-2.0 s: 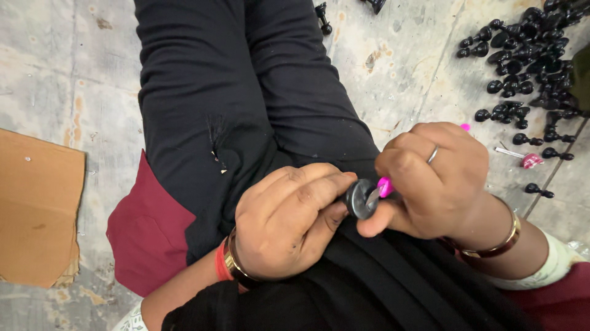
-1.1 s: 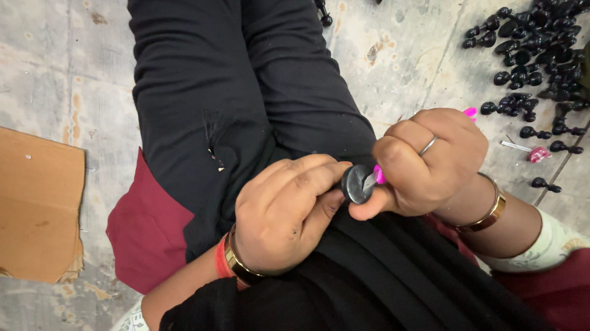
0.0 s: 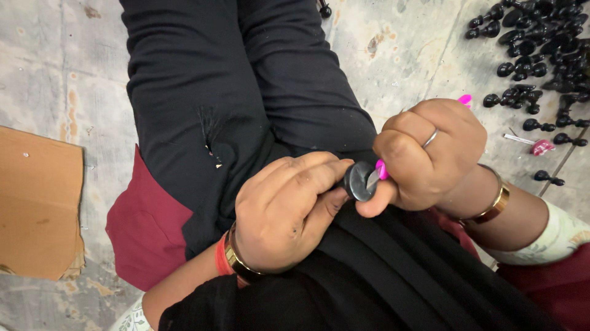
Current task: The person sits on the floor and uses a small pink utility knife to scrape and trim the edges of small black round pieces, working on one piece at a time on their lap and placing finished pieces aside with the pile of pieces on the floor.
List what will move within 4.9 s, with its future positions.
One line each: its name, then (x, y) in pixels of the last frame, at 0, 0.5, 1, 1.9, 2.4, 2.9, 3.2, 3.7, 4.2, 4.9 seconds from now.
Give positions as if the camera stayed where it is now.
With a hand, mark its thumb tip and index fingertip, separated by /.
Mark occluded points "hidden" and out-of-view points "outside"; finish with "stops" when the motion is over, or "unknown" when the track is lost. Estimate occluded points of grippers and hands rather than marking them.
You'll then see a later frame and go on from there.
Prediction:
pink utility knife: (407, 149) (412, 147) (414, 147) (378, 173) (337, 191) (351, 183) (449, 112) (410, 54) (426, 78) (382, 206)
black chess pawn: (359, 181) (361, 184) (363, 185) (320, 174) (281, 188) (292, 181) (438, 109) hidden hidden hidden
black chess pawn: hidden hidden hidden (367, 7) (367, 7) (367, 7) (367, 7) (367, 7) (407, 44) (328, 259)
left hand: (351, 185)/(343, 164) (353, 185)/(345, 167) (353, 190)/(346, 170) (309, 176)/(311, 153) (268, 189)/(268, 167) (287, 195)/(278, 163) (293, 189)/(284, 155) (316, 173)/(305, 135) (306, 168)/(298, 139) (336, 255)/(331, 227)
right hand: (353, 211)/(389, 143) (352, 215)/(396, 143) (355, 217)/(396, 142) (334, 242)/(357, 172) (289, 219)/(293, 197) (318, 190)/(309, 178) (450, 113)/(433, 99) (373, 32)/outside (392, 51)/(405, 51) (353, 209)/(350, 220)

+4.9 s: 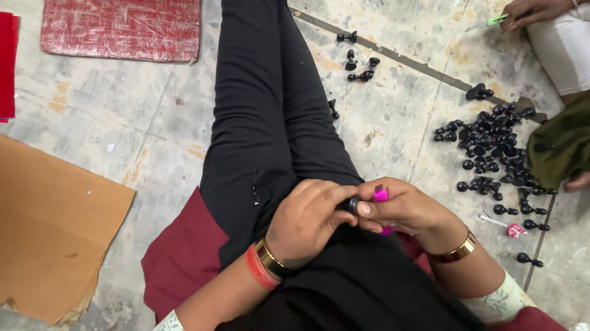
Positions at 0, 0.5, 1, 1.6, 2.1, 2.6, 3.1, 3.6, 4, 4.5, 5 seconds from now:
pink utility knife: (383, 206) (377, 198) (378, 198) (377, 198) (361, 202) (352, 189) (374, 195) (398, 167) (378, 181) (357, 211) (290, 154)
black chess pawn: (349, 205) (341, 188) (342, 188) (346, 191) (329, 193) (337, 196) (345, 203) (343, 182) (308, 185) (303, 216) (266, 202)
left hand: (353, 218)/(351, 189) (339, 198)/(341, 171) (350, 201)/(345, 171) (345, 202)/(348, 175) (325, 206)/(329, 180) (320, 204)/(325, 183) (339, 214)/(343, 187) (340, 195)/(339, 180) (303, 203)/(305, 186) (317, 231)/(310, 221) (288, 193)/(276, 197)
right hand: (362, 206)/(359, 220) (359, 194)/(357, 208) (356, 188)/(358, 203) (357, 184)/(356, 204) (333, 196)/(339, 212) (331, 197)/(327, 204) (349, 209)/(347, 202) (386, 162)/(374, 141) (350, 194)/(353, 171) (368, 194)/(352, 203) (342, 188)/(341, 163)

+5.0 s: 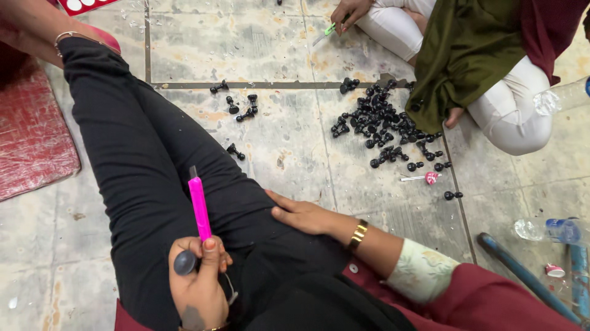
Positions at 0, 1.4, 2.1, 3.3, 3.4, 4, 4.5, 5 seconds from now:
pink utility knife: (199, 208) hidden (147, 237) hidden hidden (268, 245) (291, 291) (301, 280)
black chess pawn: (185, 263) hidden hidden hidden hidden hidden (210, 258) (225, 274)
left hand: (212, 242)/(204, 252) outside outside outside outside outside (201, 261)/(202, 237) (229, 285)/(216, 257)
right hand: (269, 211)/(263, 189) outside/(495, 104) (391, 158)/(358, 179) (250, 257)/(234, 246) (259, 267)/(240, 258) unknown

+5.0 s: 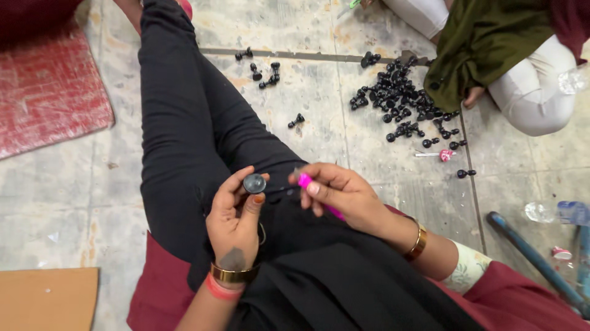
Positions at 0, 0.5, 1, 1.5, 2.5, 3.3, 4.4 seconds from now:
pink utility knife: (317, 193) (316, 184) (304, 197) (294, 196) (317, 215) (304, 174) (300, 181)
black chess pawn: (254, 184) (270, 193) (281, 202) (280, 205) (286, 192) (272, 185) (275, 181)
left hand: (256, 192)/(246, 170) (267, 196)/(262, 186) (275, 205)/(262, 200) (274, 213)/(264, 199) (269, 207)/(262, 180) (271, 186)/(277, 169) (278, 191)/(278, 165)
right hand: (311, 188)/(294, 184) (309, 197)/(301, 177) (286, 239)/(302, 194) (277, 229)/(297, 192) (289, 213)/(288, 181) (307, 179)/(296, 172) (305, 186)/(295, 174)

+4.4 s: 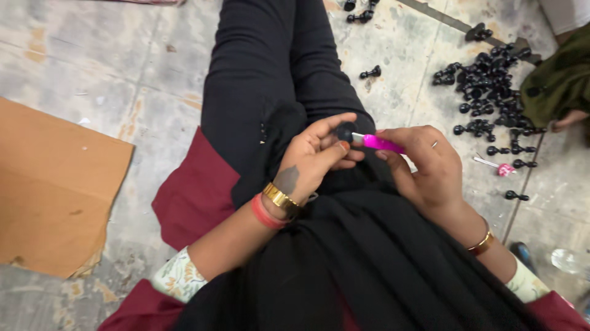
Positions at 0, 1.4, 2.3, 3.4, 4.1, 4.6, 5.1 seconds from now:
pink utility knife: (382, 143) (398, 145) (403, 152) (404, 150) (402, 151) (398, 150) (383, 150)
black chess pawn: (345, 133) (344, 144) (348, 143) (347, 144) (345, 147) (343, 148) (334, 136)
left hand: (345, 145)/(354, 117) (351, 151)/(351, 133) (360, 158)/(356, 129) (356, 154)/(357, 130) (357, 156)/(357, 136) (353, 150)/(355, 142) (333, 138)/(345, 118)
right hand: (383, 150)/(382, 133) (378, 145)/(374, 142) (389, 155)/(387, 148) (386, 152)/(381, 141) (385, 151)/(378, 142) (386, 148)/(384, 138) (385, 153)/(382, 145)

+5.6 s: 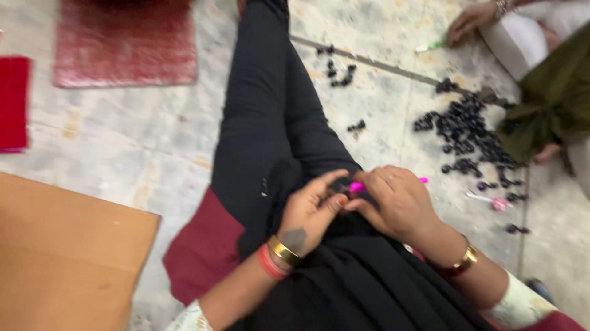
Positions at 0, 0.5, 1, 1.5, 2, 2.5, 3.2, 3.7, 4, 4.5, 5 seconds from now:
pink utility knife: (378, 185) (388, 192) (391, 186) (386, 193) (365, 205) (367, 224) (474, 168) (372, 125) (371, 151) (401, 224) (374, 193)
black chess pawn: (339, 185) (342, 200) (347, 198) (343, 206) (332, 203) (332, 200) (388, 158) (424, 131) stops
black chess pawn: (357, 127) (357, 127) (357, 127) (357, 127) (357, 127) (357, 127) (357, 127) (357, 136) (357, 142) (353, 198) (349, 195)
left hand: (343, 197)/(346, 174) (348, 202)/(355, 196) (345, 206)/(355, 191) (342, 213)/(351, 202) (334, 211)/(343, 194) (335, 216)/(342, 195) (337, 210)/(330, 178) (327, 194)/(317, 168) (326, 185)/(320, 162) (346, 206)/(343, 192) (337, 195)/(328, 182)
right hand: (349, 205)/(357, 177) (349, 217)/(373, 194) (352, 211)/(375, 189) (350, 217)/(370, 197) (347, 229)/(359, 201) (346, 226)/(332, 207) (445, 149)/(458, 143) (351, 109)/(351, 99) (362, 142)/(350, 123) (371, 197)/(369, 185) (357, 208)/(372, 192)

